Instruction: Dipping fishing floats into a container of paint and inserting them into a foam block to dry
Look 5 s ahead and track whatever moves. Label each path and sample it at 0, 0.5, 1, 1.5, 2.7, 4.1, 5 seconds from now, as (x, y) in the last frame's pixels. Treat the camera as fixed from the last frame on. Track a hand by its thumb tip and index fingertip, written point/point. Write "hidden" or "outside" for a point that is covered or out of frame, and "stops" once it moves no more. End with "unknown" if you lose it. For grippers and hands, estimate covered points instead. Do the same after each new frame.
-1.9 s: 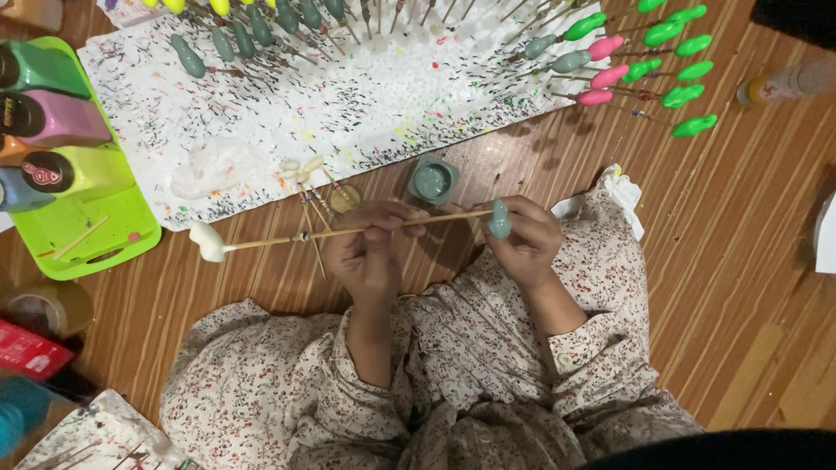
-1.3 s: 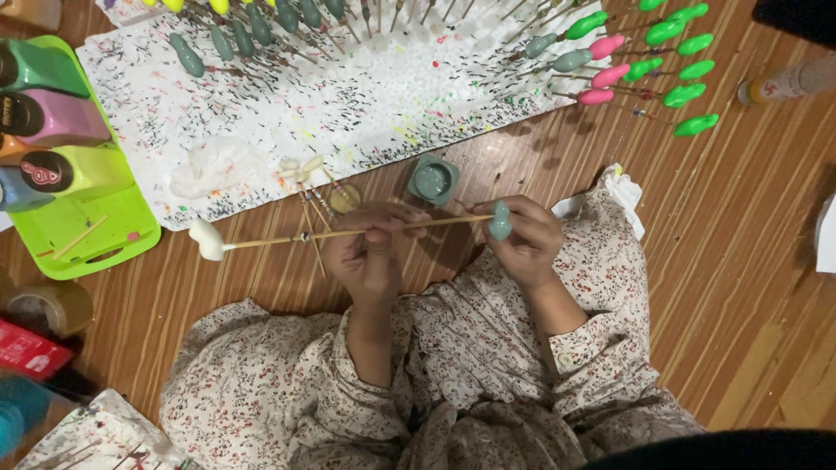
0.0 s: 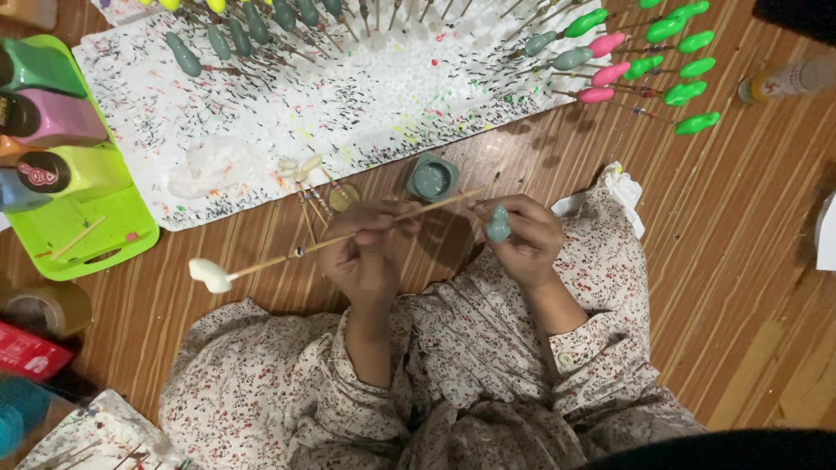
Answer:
long wooden stick with white float: (337, 239) (321, 216) (400, 186) (397, 184) (350, 282) (350, 282) (341, 290)
gray-teal float on thin stick: (498, 225) (496, 225) (506, 211) (502, 210) stops
left hand: (361, 234)/(390, 224) (362, 193)/(380, 186) (428, 194)/(423, 193) (435, 181)/(431, 183) (405, 262)/(424, 250) (404, 265)/(424, 252) (394, 263)/(412, 245)

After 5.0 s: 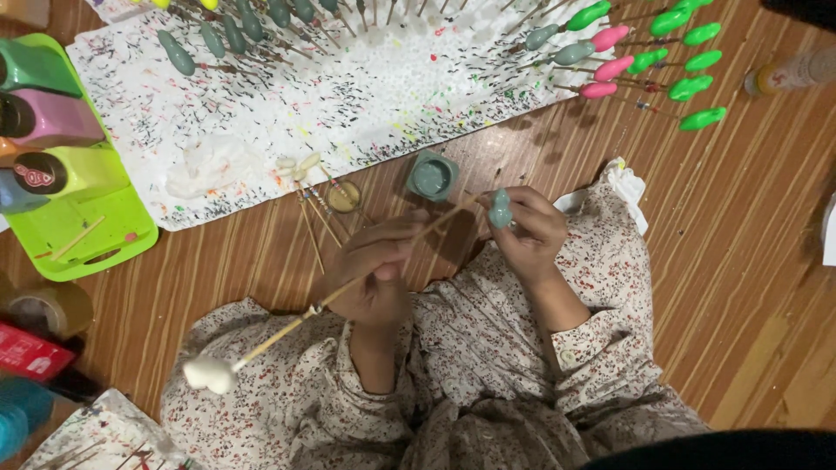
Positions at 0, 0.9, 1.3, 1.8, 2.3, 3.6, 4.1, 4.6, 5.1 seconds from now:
long wooden stick with white float: (340, 291) (404, 178) (362, 177) (359, 265) (366, 279) (366, 280) (365, 281) (362, 285) (352, 288)
left hand: (393, 263)/(411, 246) (433, 186)/(422, 194) (408, 172)/(417, 174) (411, 244)/(421, 239) (422, 259)/(436, 246) (421, 262)/(436, 248) (419, 263)/(435, 251) (418, 265)/(438, 248) (404, 272)/(421, 254)

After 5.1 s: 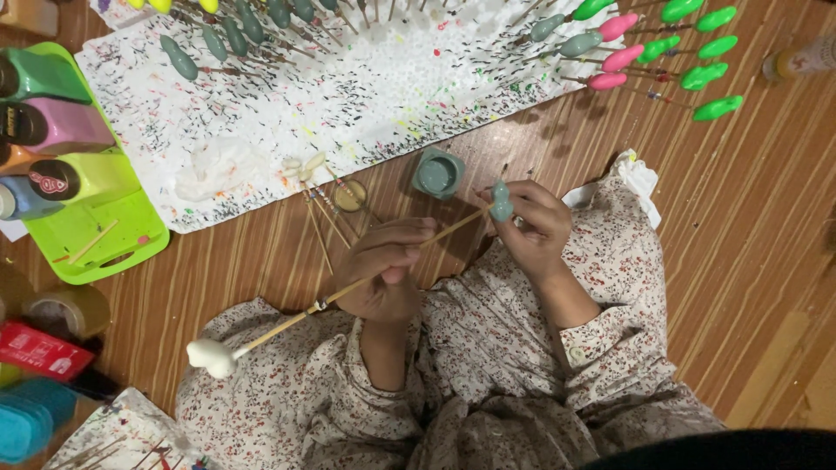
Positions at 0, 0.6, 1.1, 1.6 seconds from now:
long wooden stick with white float: (347, 289) (346, 285) (348, 284) (314, 236)
gray-teal float on thin stick: (500, 201) (500, 206) (501, 204) (562, 167)
left hand: (399, 272)/(417, 254) (398, 271)/(421, 254) (403, 266)/(427, 255) (356, 192)/(362, 186)
right hand: (489, 199)/(489, 201) (488, 203)/(489, 202) (490, 201)/(490, 201) (540, 164)/(544, 157)

